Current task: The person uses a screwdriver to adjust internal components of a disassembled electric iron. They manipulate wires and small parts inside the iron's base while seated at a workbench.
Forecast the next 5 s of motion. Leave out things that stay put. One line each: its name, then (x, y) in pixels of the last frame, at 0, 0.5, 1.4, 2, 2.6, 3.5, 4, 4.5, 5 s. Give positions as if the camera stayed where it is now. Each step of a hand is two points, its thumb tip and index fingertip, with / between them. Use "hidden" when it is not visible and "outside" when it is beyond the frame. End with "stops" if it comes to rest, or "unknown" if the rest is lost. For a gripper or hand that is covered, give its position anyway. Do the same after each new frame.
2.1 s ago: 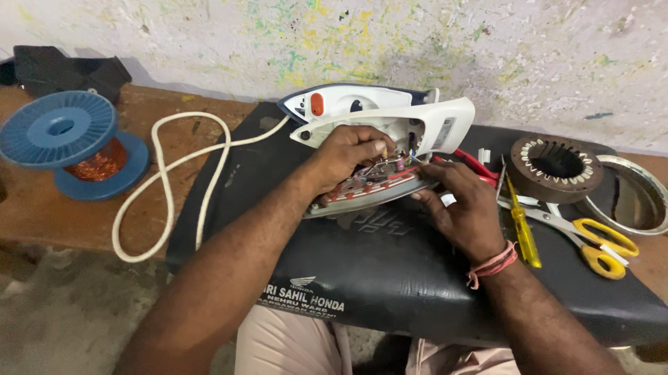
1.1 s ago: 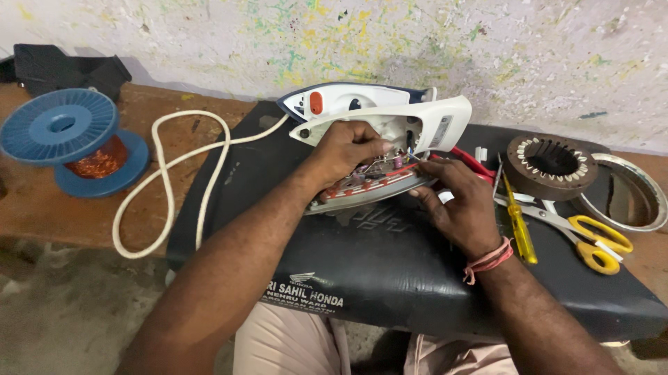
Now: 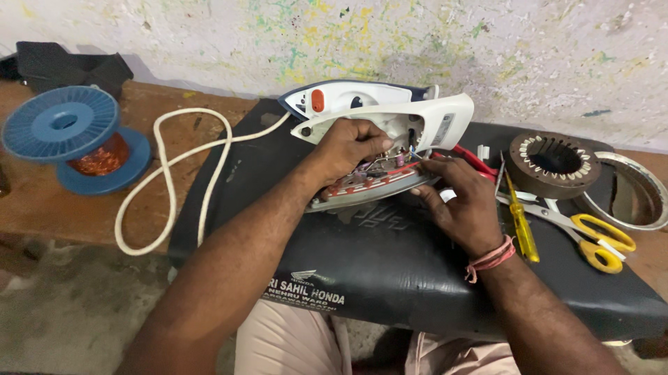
iron soleplate with wiring and thermostat: (372, 183) (373, 185) (373, 186) (373, 186) (373, 187) (373, 188) (374, 195) (377, 211) (379, 210)
white plastic iron cover: (401, 112) (401, 112) (401, 112) (401, 112) (401, 112) (401, 112) (401, 124) (398, 143) (395, 146)
green-handled screwdriver: hidden hidden hidden hidden hidden hidden hidden (490, 228) (508, 208)
left hand: (391, 145)/(388, 146) (394, 148)/(385, 150) (390, 145)/(389, 140) (390, 147)/(390, 148) (388, 143)/(389, 144) (387, 145)/(387, 146) (395, 161)/(396, 158) (402, 181)/(405, 175) (401, 189)/(406, 179)
right hand: (413, 191)/(424, 163) (414, 193)/(425, 165) (412, 196)/(425, 168) (412, 196)/(425, 167) (412, 196)/(424, 167) (411, 197)/(424, 167) (420, 213)/(429, 187) (502, 219)/(488, 198) (523, 225)/(503, 183)

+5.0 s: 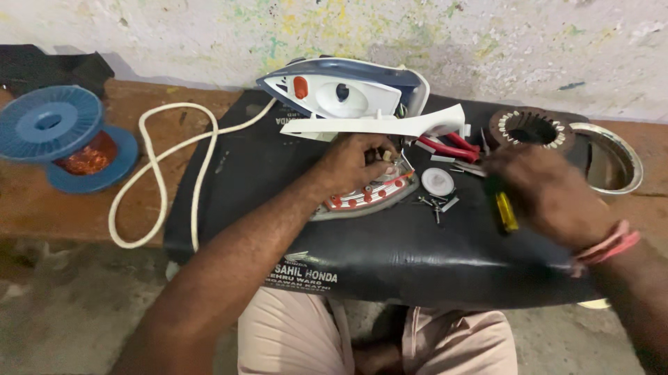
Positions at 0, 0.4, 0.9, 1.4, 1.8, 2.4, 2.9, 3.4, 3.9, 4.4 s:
green-handled screwdriver: (490, 179) (473, 105) (438, 104) (431, 108) (429, 107) (420, 109) (415, 114) (417, 110) (422, 100) (410, 129)
right hand: (505, 195)/(484, 156) (482, 113)/(510, 52) (444, 105)/(453, 54) (434, 108)/(426, 67) (431, 97)/(439, 57) (440, 20)/(416, 46) (428, 39)/(406, 63) (453, 18)/(432, 55) (438, 11)/(419, 53) (456, 15)/(438, 56)

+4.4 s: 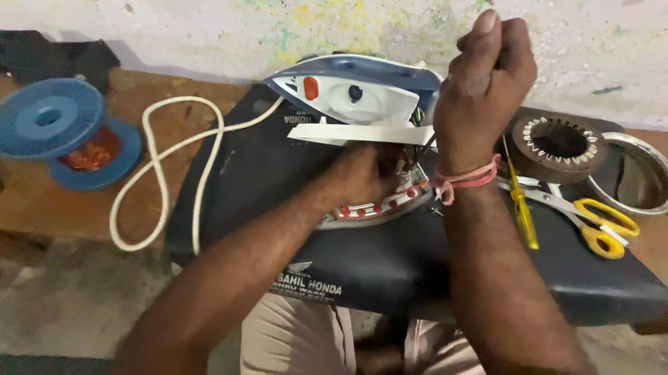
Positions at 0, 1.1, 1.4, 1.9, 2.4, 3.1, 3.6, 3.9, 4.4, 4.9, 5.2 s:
white plastic iron cover: (384, 134) (384, 134) (384, 134) (384, 134) (384, 134) (384, 134) (384, 134) (393, 140) (403, 139) (404, 135) (404, 110)
green-handled screwdriver: (430, 141) (444, 123) (444, 123) (427, 135) (447, 123) (442, 136) (422, 142) (519, 149) (514, 190) (508, 197) (508, 197)
left hand: (398, 182)/(404, 165) (403, 183)/(404, 161) (408, 188)/(406, 162) (404, 186)/(405, 160) (403, 189)/(407, 164) (405, 194)/(408, 148) (393, 167)/(407, 147) (394, 167)/(403, 158) (394, 167)/(404, 158) (408, 170)/(404, 161) (400, 146)/(399, 152)
right hand: (496, 11)/(469, 57) (468, 50)/(442, 58) (488, 17)/(458, 63) (462, 34)/(450, 70) (510, 11)/(471, 66) (498, 24)/(476, 75) (450, 42)/(455, 87) (538, 142)/(570, 150) (515, 232)/(509, 213) (423, 225)/(422, 195) (424, 209)/(430, 183)

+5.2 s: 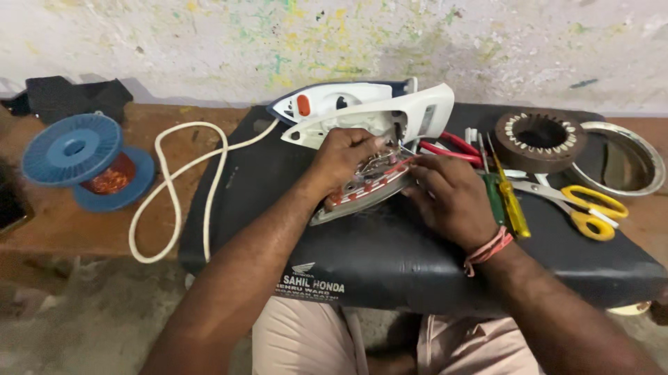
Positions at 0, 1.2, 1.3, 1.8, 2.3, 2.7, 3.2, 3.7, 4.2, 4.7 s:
left hand: (384, 144)/(385, 150) (371, 146)/(382, 144) (371, 145)/(381, 145) (373, 147)/(381, 146) stops

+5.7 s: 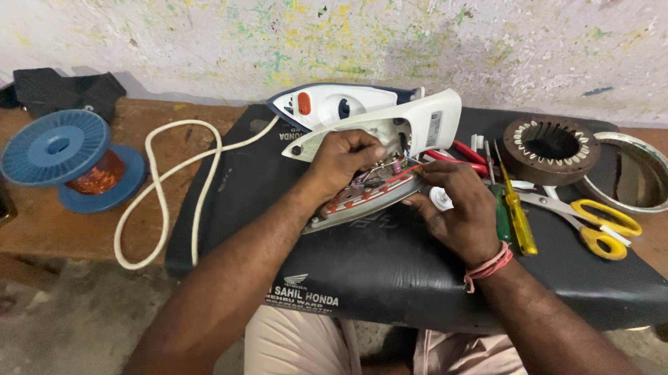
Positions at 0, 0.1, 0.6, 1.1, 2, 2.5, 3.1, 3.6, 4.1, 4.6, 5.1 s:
yellow-handled screwdriver: (516, 209) (516, 209) (516, 209) (516, 209) (533, 214) (564, 214) (491, 249) (475, 195) (481, 199) (473, 193) (474, 155)
right hand: (405, 200)/(427, 180) (405, 201)/(428, 180) (404, 201)/(427, 181) (416, 208)/(434, 175) (546, 208)/(512, 190) (509, 219)/(506, 198) (424, 211)/(421, 201) (413, 182)/(420, 175) (417, 182)/(420, 174) (413, 174)/(415, 167) (406, 159)/(410, 156)

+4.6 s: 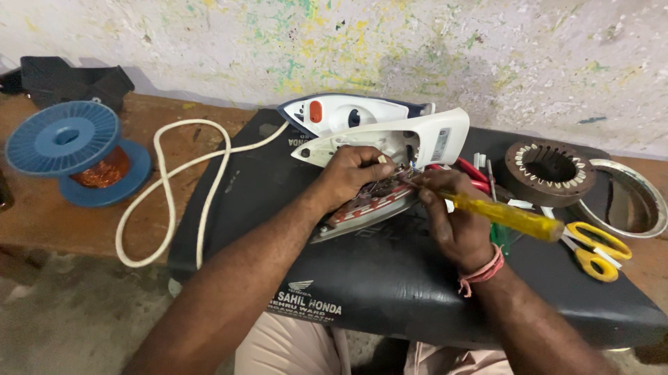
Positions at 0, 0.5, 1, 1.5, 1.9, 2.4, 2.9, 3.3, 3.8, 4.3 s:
yellow-handled screwdriver: (485, 209) (488, 173) (482, 173) (466, 230) (485, 212) (476, 212) (469, 230) (480, 202) (471, 225) (467, 235)
right hand: (426, 187)/(428, 181) (420, 172)/(424, 170) (419, 176)/(423, 169) (416, 194)/(415, 190) (424, 189)/(419, 180) (415, 190)/(419, 181) (414, 198)/(418, 192) (419, 187)/(419, 179) (412, 197)/(415, 187) (409, 202)/(412, 196)

